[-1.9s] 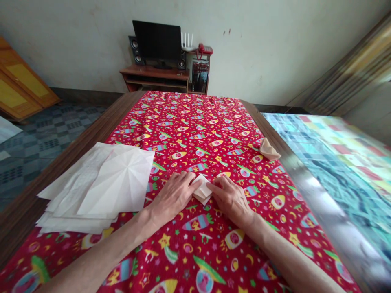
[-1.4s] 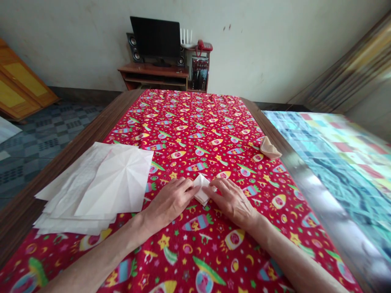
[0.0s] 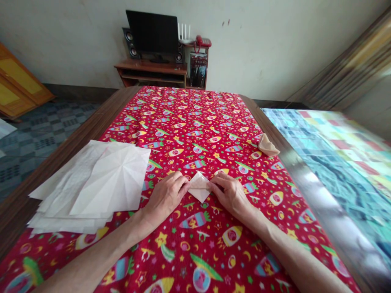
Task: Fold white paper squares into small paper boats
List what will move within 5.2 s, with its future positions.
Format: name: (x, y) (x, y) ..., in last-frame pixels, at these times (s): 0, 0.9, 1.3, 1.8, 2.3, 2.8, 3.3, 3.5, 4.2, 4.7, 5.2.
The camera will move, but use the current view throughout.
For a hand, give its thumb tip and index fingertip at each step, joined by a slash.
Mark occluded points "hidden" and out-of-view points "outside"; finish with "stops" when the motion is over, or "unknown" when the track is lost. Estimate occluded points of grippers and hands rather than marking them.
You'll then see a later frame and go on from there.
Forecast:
left hand: (189, 184)/(186, 187) (191, 182)/(186, 185) (194, 188)/(199, 184) (187, 196)/(203, 185) (185, 197)/(199, 187) (175, 197)/(190, 186) (194, 181)/(189, 188) (198, 177)/(194, 186) (191, 180)/(193, 164) (192, 189)/(196, 184) (192, 189)/(192, 190)
right hand: (209, 183)/(211, 190) (207, 181)/(212, 186) (206, 181)/(212, 186) (207, 180)/(212, 186) (208, 208)/(200, 188) (214, 204)/(205, 186) (202, 194)/(200, 180) (196, 188)/(195, 181) (204, 181)/(207, 186) (204, 185)/(206, 185) (203, 192)/(195, 192)

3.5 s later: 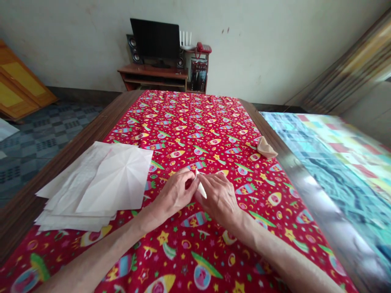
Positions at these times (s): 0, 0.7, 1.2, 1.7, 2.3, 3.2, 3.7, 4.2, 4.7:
small folded white paper boat: (200, 186) (196, 185) (196, 185) (195, 186) (196, 184) (192, 181) stops
left hand: (199, 177)/(194, 186) (192, 180)/(193, 165) (192, 189)/(197, 184) (193, 189)/(193, 191) (191, 187)/(193, 186) (185, 189)/(186, 193) (184, 185)/(182, 189) (184, 185)/(186, 179) (178, 194)/(195, 184)
right hand: (197, 188)/(196, 181) (205, 182)/(208, 187) (205, 186)/(206, 185) (203, 192)/(196, 193) (206, 194)/(202, 192) (201, 188)/(197, 190) (198, 180)/(204, 184) stops

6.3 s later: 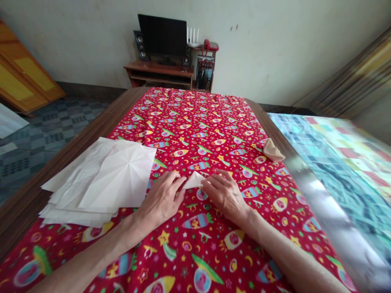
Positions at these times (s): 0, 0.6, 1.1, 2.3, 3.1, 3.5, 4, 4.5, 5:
left hand: (183, 188)/(187, 181) (193, 183)/(189, 183) (192, 178)/(193, 165) (188, 191)/(197, 185) (195, 174)/(203, 176) (190, 180)/(200, 179) (189, 179)/(198, 177) (189, 194)/(195, 191) (188, 186)/(188, 190)
right hand: (205, 188)/(203, 186) (203, 183)/(198, 178) (200, 179)/(202, 184) (205, 188)/(197, 181) (206, 187)/(199, 181) (207, 187)/(200, 182) (207, 186)/(200, 183) (205, 192)/(201, 189) (203, 188)/(203, 191)

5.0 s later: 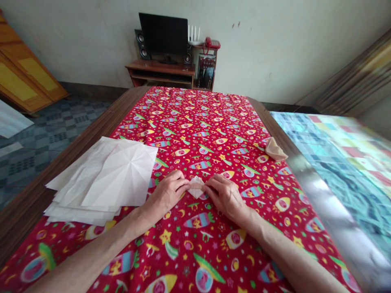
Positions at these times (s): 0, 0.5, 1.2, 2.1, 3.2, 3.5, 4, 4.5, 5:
left hand: (189, 185)/(189, 189) (193, 184)/(187, 188) (190, 184)/(183, 187) (189, 178)/(193, 177) (190, 187)/(194, 184) (192, 189)/(195, 190) (192, 183)/(189, 188) (192, 181)/(188, 185) (191, 182)/(185, 185)

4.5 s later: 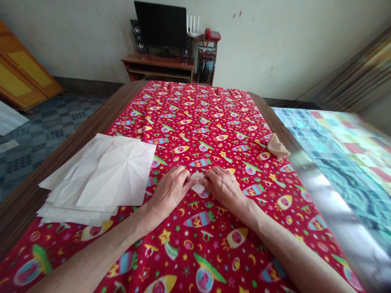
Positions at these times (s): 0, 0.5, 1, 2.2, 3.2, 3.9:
small folded white paper boat: (197, 180) (198, 181) (197, 181) (201, 179) (201, 175) (204, 173)
left hand: (192, 180)/(188, 184) (191, 181)/(185, 184) (189, 179)/(183, 184) (195, 169)/(193, 173) (185, 173)/(197, 166) (203, 195)/(209, 179)
right hand: (202, 180)/(208, 183) (204, 181)/(211, 183) (202, 181)/(208, 182) (211, 173)/(211, 178) (218, 170)/(220, 175) (213, 187)/(204, 177)

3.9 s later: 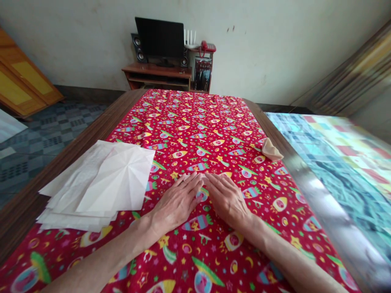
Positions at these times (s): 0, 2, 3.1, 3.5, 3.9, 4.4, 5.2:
small folded white paper boat: (202, 177) (193, 183) (202, 196) (201, 192) (205, 189) (282, 140) (273, 147)
left hand: (201, 198)/(207, 182) (191, 177)/(190, 187) (201, 186)/(193, 187) (200, 183)/(194, 185) (204, 184)/(196, 187) (203, 184)/(201, 183) (204, 186)/(203, 191)
right hand: (210, 190)/(201, 180) (198, 203)/(202, 200) (207, 188)/(210, 194) (208, 192)/(205, 192) (209, 189)/(202, 187) (288, 138)/(281, 136) (281, 141)/(275, 144)

